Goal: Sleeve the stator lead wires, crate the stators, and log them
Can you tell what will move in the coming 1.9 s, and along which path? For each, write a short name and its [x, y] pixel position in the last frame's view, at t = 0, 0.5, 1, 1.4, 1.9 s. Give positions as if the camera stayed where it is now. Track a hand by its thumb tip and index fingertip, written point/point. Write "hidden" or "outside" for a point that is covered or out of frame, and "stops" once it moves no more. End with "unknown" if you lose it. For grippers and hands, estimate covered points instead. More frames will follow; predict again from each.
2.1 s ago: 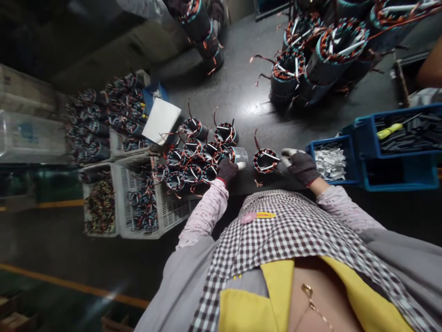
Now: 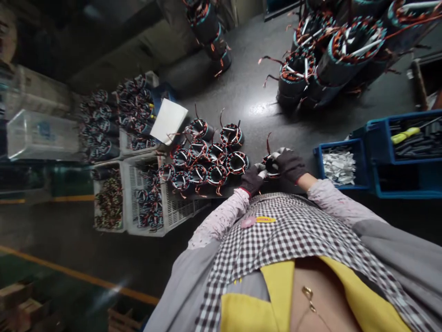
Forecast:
left hand: [262, 171]/[264, 170] [268, 174]/[270, 167] [268, 182]/[267, 165] [267, 176]/[266, 172] [264, 162]/[262, 170]
right hand: [272, 166]/[274, 162] [275, 146]/[276, 150] [272, 162]/[276, 162] [272, 139]/[273, 145] [272, 164]/[268, 164]

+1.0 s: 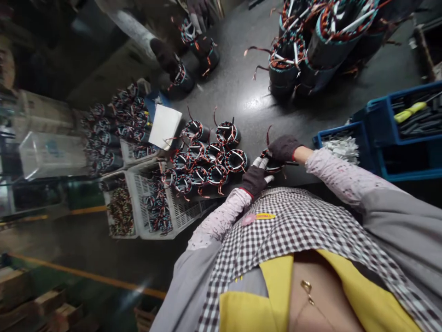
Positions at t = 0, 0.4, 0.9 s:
left hand: [269, 177]/[266, 160] [267, 171]/[266, 167] [262, 157]/[261, 165]
right hand: [270, 156]/[275, 156] [267, 133]/[269, 139] [271, 158]/[267, 158]

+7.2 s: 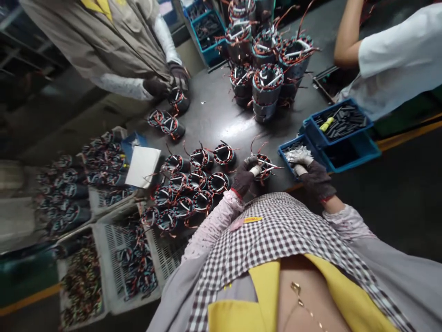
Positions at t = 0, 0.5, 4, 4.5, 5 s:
left hand: [266, 168]/[261, 163] [268, 163]/[260, 159] [256, 164]/[256, 159] [252, 165]/[255, 159] [257, 169]/[257, 162]

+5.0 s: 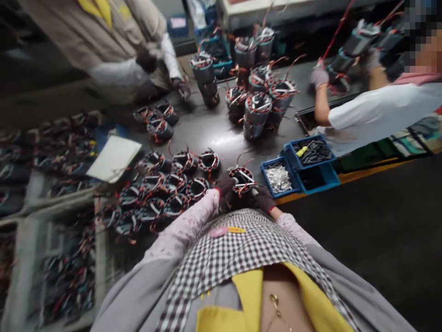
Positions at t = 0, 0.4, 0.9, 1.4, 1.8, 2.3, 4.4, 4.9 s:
wound stator with red lead wires: [241, 180] [244, 186] [249, 181] [244, 184] [246, 185] [242, 190] [246, 190] [238, 173]
left hand: [239, 183]/[240, 177] [228, 177]/[228, 164] [243, 200]/[247, 191] [240, 196]/[242, 190] [237, 189]/[239, 186] [227, 185]/[230, 185] [253, 202]/[249, 196] [239, 180]/[238, 175]

